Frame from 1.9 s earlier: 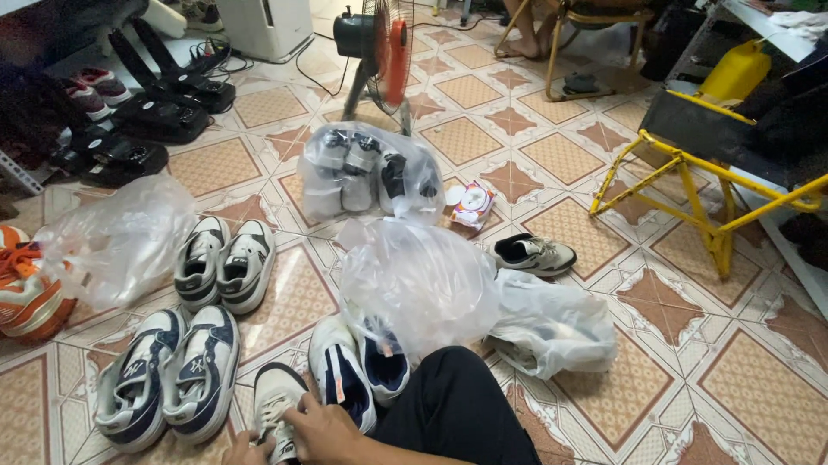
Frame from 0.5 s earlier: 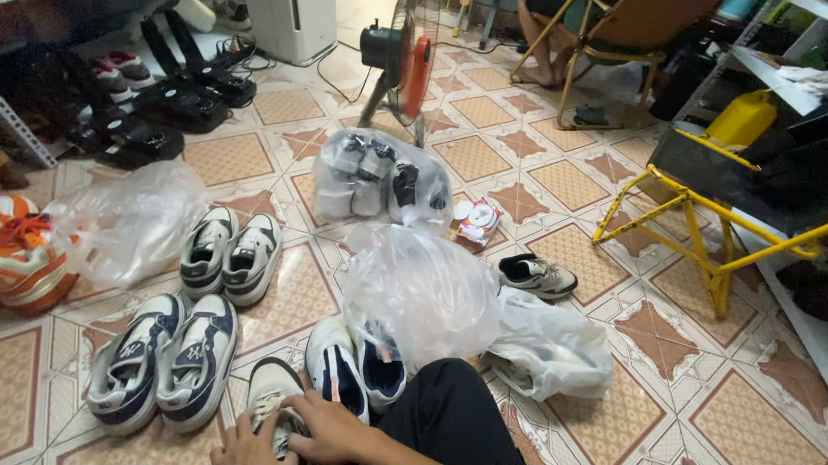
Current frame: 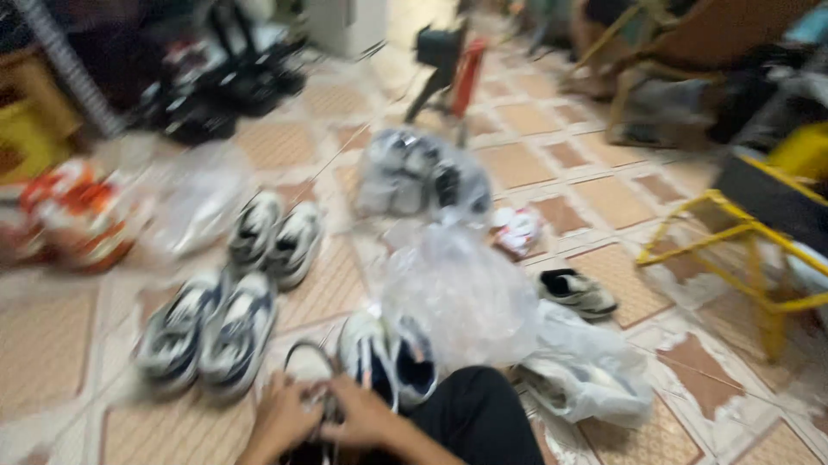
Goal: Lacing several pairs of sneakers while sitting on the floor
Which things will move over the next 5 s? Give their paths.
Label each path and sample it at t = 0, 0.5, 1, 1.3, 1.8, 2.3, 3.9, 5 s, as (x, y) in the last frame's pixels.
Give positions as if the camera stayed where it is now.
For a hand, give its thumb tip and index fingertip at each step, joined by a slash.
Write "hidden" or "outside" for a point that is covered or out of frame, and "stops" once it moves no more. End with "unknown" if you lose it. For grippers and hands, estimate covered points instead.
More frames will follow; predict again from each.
cream and black sneaker: (312, 394) (284, 430) (289, 421) (295, 420) (289, 419) (296, 416) (294, 386) (294, 386)
white shoelace: (312, 394) (303, 437) (290, 416) (300, 413) (293, 406) (296, 398) (294, 375) (289, 368)
left hand: (321, 403)/(318, 386) (311, 412)/(296, 418) (274, 432)/(287, 417) (289, 423)/(293, 421) (275, 413)/(260, 426) (290, 386)/(268, 413) (217, 370)/(208, 399) outside
right hand: (316, 431)/(314, 390) (308, 417)/(301, 404) (311, 412)/(312, 414) (321, 411)/(329, 407) (312, 376)/(324, 381) (304, 384)/(314, 379) (347, 327)/(371, 337) (493, 348)/(491, 324)

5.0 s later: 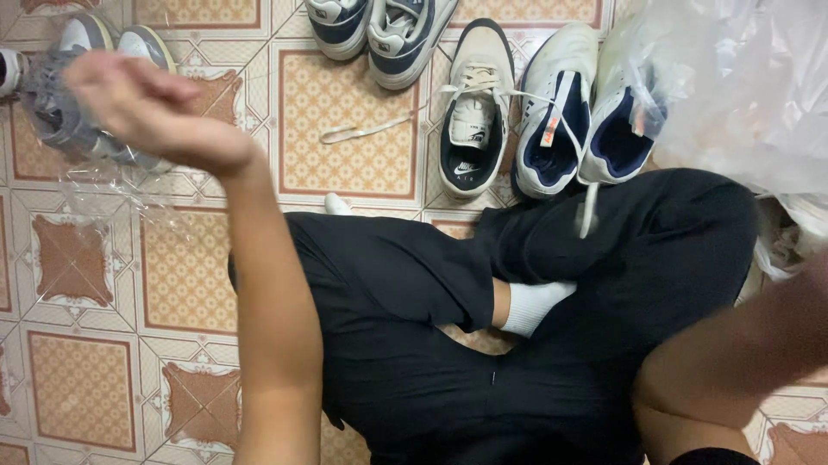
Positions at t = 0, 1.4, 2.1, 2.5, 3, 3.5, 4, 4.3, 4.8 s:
cream and black sneaker: (475, 110) (474, 118) (461, 117) (469, 135) (461, 136) (460, 133) (444, 112) stops
white shoelace: (476, 88) (464, 102) (463, 107) (457, 113) (452, 132) (456, 157) (464, 115) (461, 96) (458, 90)
left hand: (116, 76)/(119, 51) (443, 120)/(438, 114) (423, 109)/(419, 99) (421, 107)/(415, 99) (416, 108)/(415, 100) (415, 104)/(423, 96) (413, 115)/(413, 102) (430, 108)/(432, 91) (446, 92)/(448, 89)
right hand: (813, 186)/(821, 141) (466, 111)/(475, 107) (450, 154)/(463, 160) (438, 143)/(451, 166) (407, 235)/(411, 220) (421, 339)/(415, 319) (461, 390)/(429, 342) (439, 204)/(439, 166) (456, 139)/(470, 116)

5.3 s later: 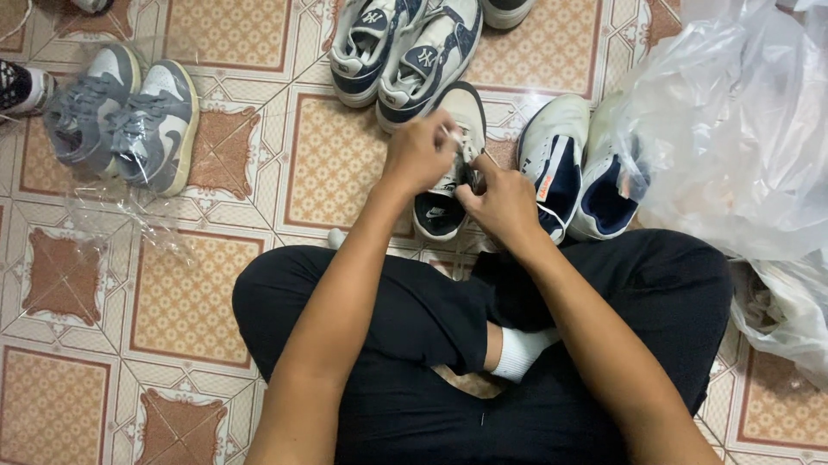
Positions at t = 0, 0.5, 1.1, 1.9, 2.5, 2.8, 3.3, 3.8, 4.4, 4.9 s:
white shoelace: (458, 139) (446, 139) (461, 150) (433, 134) (413, 136) (415, 144) (405, 149) (407, 155) (437, 159) (465, 148)
left hand: (450, 145)/(452, 138) (415, 91)/(423, 108) (452, 144)/(426, 170) (376, 87)/(378, 121) (323, 90)/(313, 105) (316, 116)/(313, 122) (251, 96)/(273, 113) (311, 92)/(302, 92) (438, 170)/(434, 162) (417, 157)/(426, 143)
right hand: (466, 187)/(473, 170) (481, 188)/(488, 176) (464, 185)/(484, 176) (482, 176)/(507, 179) (485, 167)/(506, 175) (494, 168)/(501, 172) (484, 178)/(499, 167) (455, 163)/(450, 142) (452, 154)/(463, 154) (484, 148)/(498, 166)

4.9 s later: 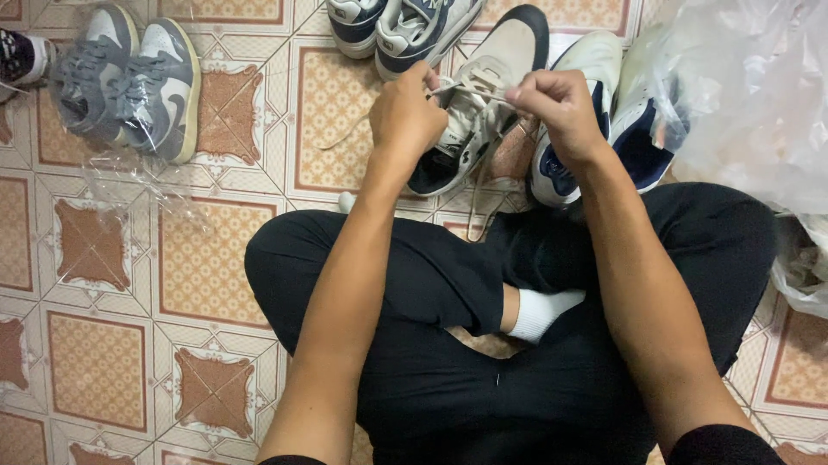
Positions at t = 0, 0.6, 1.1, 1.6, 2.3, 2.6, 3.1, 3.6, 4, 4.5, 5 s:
cream and black sneaker: (476, 103) (471, 105) (472, 115) (464, 130) (461, 122) (461, 126) (463, 136) stops
white shoelace: (479, 97) (480, 105) (464, 129) (458, 157) (473, 248) (473, 248) (477, 129) (467, 107) (472, 103) (485, 112) (435, 97)
left hand: (427, 111)/(437, 95) (438, 95)/(442, 86) (431, 100)/(438, 88) (433, 105)/(444, 97) (447, 105)/(446, 81) (451, 106)/(470, 83) (469, 125)/(471, 115) (426, 83)/(430, 85) (474, 109)/(467, 90) (470, 104)/(468, 107) (342, 62)/(330, 56)
right hand: (500, 96)/(515, 116) (489, 122)/(491, 140) (417, 224)/(429, 193) (389, 308)/(409, 284) (434, 200)/(427, 172) (443, 187)/(454, 155) (472, 149)/(480, 130) (493, 136)/(508, 140) (483, 140)/(501, 142) (488, 128)/(498, 121) (490, 129)/(499, 120)

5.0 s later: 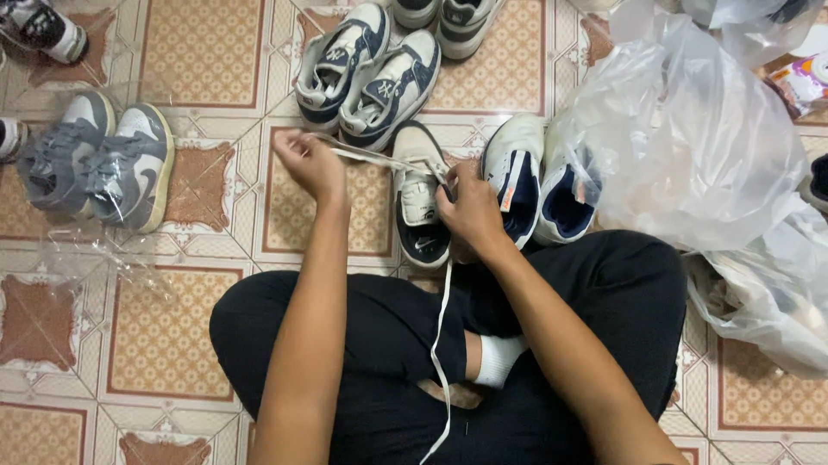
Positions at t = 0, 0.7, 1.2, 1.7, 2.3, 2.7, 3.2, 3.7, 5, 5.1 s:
white shoelace: (391, 161) (426, 174) (398, 165) (389, 165) (416, 175) (419, 175) (419, 167) (422, 176) (418, 189) (415, 206)
left hand: (310, 134)/(299, 129) (425, 176)/(421, 169) (333, 159)/(329, 153) (316, 158)/(314, 161) (405, 188)/(392, 169) (415, 185)/(407, 180) (416, 177)/(414, 178) (409, 180)/(408, 175) (403, 179)/(413, 172) (398, 178)/(407, 170)
right hand: (442, 186)/(450, 179) (435, 184)/(442, 173) (437, 189)/(448, 188) (430, 192)/(442, 188) (434, 210)/(450, 191) (431, 188)/(437, 175) (434, 181)/(435, 169) (424, 199)/(438, 197) (398, 223)/(408, 203) (381, 259)/(383, 245)

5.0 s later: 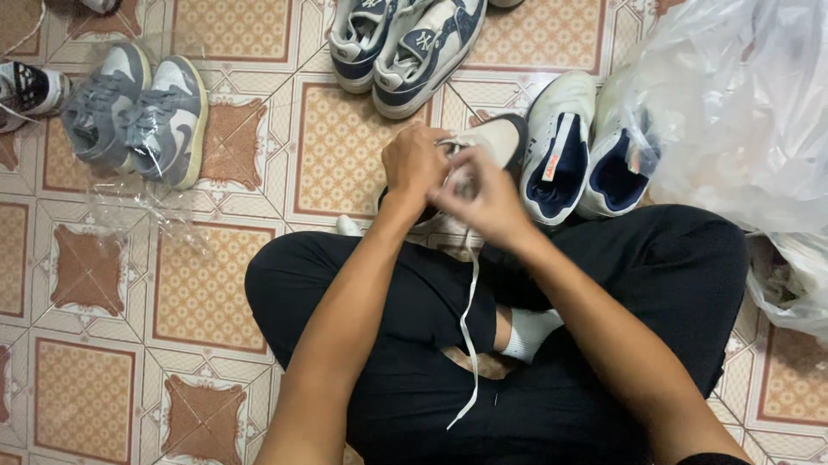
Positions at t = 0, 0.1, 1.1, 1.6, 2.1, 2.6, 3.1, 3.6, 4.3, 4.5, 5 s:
white shoelace: (457, 158) (453, 175) (452, 211) (456, 221) (473, 234) (475, 265) (454, 152) (451, 141) (475, 162) (484, 168) (480, 162)
left hand: (440, 146)/(451, 139) (435, 145)/(444, 137) (431, 148)/(439, 139) (432, 146)/(443, 135) (424, 145)/(424, 132) (439, 152)/(446, 135) (451, 155)/(440, 149) (437, 134)/(436, 144) (489, 162)/(474, 170) (485, 161)/(474, 178) (487, 215)/(477, 231)
right hand: (434, 193)/(445, 172) (416, 229)/(418, 216) (402, 372)/(412, 339) (413, 404)/(393, 363) outside/(406, 429) (445, 231)/(439, 189) (458, 187)/(462, 167) (476, 176)/(478, 157) (485, 171)/(495, 145) (488, 176)/(496, 144) (485, 178)/(494, 160)

